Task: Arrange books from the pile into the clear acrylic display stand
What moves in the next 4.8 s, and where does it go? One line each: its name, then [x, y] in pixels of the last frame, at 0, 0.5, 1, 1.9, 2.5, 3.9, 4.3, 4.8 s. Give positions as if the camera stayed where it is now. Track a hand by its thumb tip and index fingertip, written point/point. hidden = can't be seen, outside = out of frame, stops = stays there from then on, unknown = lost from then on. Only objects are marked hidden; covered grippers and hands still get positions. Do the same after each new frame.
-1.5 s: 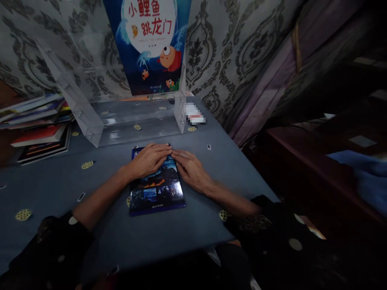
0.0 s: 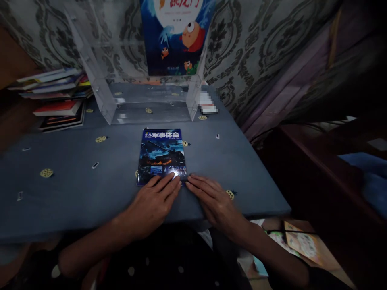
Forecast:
left hand: [167, 200]/[182, 185] [134, 203]/[148, 186] [133, 202]/[147, 187] [144, 188]/[152, 175] [149, 141]/[154, 136] [174, 136]/[182, 133] [161, 136]/[167, 129] [144, 127]/[144, 123]
right hand: [199, 195]/[183, 182] [180, 195]/[160, 184] [137, 168]/[131, 152] [164, 158]/[170, 140] [170, 155]/[170, 139] [185, 132]/[180, 125] [183, 139]/[177, 132] [179, 144]/[174, 136]

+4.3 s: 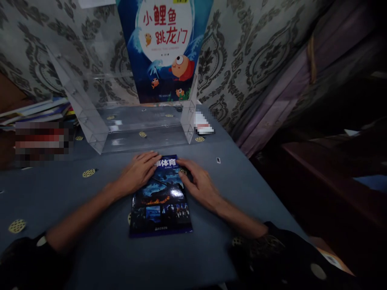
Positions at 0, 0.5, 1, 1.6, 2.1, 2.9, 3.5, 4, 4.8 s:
dark blue military sports book (军事体育): [160, 193] [160, 197] [161, 193] [153, 171] [149, 152] [157, 190] [156, 188] [155, 187] [155, 192]
left hand: [156, 166]/[161, 157] [136, 159]/[136, 152] [135, 139]/[143, 145] [109, 116]/[150, 124] [97, 113]/[132, 126] [150, 235]/[164, 212] [133, 181]/[138, 167] [146, 167]/[150, 159] [170, 168]/[177, 160]
right hand: [180, 171]/[173, 162] [176, 178]/[170, 167] [176, 173]/[178, 156] [176, 145]/[166, 127] [179, 146]/[175, 122] [187, 203]/[169, 202] [172, 201]/[165, 184] [173, 202]/[165, 184] [175, 198]/[167, 183]

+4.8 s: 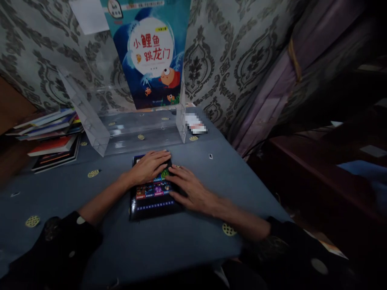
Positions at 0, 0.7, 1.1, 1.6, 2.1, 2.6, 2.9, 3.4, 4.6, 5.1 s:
dark blue military sports book (军事体育): [153, 187] [153, 185] [154, 192] [156, 195] [160, 200] [161, 157] [147, 73] [154, 75] [160, 97] [159, 98]
left hand: [166, 165]/[173, 158] [159, 223]/[173, 208] [138, 203]/[142, 180] unknown
right hand: [170, 191]/[163, 178] [174, 186]/[168, 181] [174, 199]/[165, 184] unknown

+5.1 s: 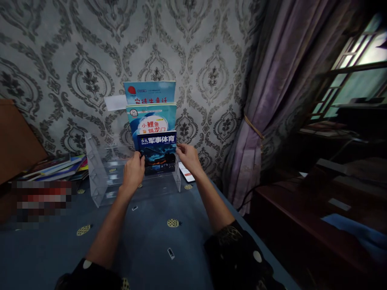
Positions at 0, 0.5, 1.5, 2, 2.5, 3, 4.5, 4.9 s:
black book with pink trim: hidden hidden hidden hidden hidden [51, 167] [39, 169] [40, 195]
left hand: [143, 157]/[143, 158] [141, 155]/[142, 159] [142, 155]/[142, 159] [142, 153]/[141, 152] [66, 151]/[72, 153] [66, 165]/[59, 162] [34, 179]/[43, 170] [31, 219]/[42, 199]
right hand: [176, 149]/[172, 146] [174, 148]/[173, 147] [175, 149]/[173, 150] [176, 147]/[175, 143] [186, 133]/[183, 130] [178, 133]/[177, 133] [175, 140]/[174, 138] unknown

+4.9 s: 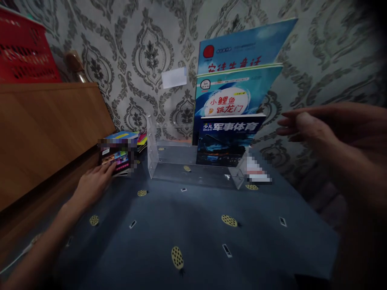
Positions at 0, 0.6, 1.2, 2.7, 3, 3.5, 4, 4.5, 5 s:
black book with pink trim: [116, 160] [129, 208] [176, 234] [195, 240] [192, 239] [184, 223] [182, 235] [182, 239] [188, 247]
left hand: [113, 175]/[117, 163] [130, 190]/[130, 181] [178, 207]/[179, 193] [201, 206]/[208, 202] [207, 207]/[214, 206] [211, 215]/[223, 214] [216, 238]/[230, 236] [197, 205]/[199, 196] [228, 268]/[224, 227]

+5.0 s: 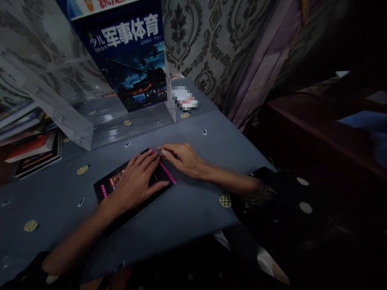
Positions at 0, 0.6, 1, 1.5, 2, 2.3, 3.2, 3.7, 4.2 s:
black book with pink trim: [134, 188] [129, 179] [127, 178] [128, 179] [128, 180] [136, 173] [172, 152] stops
left hand: [168, 183]/[163, 157] [166, 170]/[162, 157] [161, 165]/[158, 160] [159, 163]/[157, 161] [137, 167]/[136, 151] [136, 158]/[131, 151] [154, 149]/[156, 144] [168, 137]/[171, 129] [177, 134]/[182, 127]
right hand: [162, 151]/[155, 154] [163, 148]/[157, 151] [163, 152]/[157, 155] [163, 149]/[158, 151] [161, 162]/[153, 161] [164, 154]/[156, 151] [178, 133]/[172, 128] [182, 130]/[173, 124] [184, 128]/[174, 121]

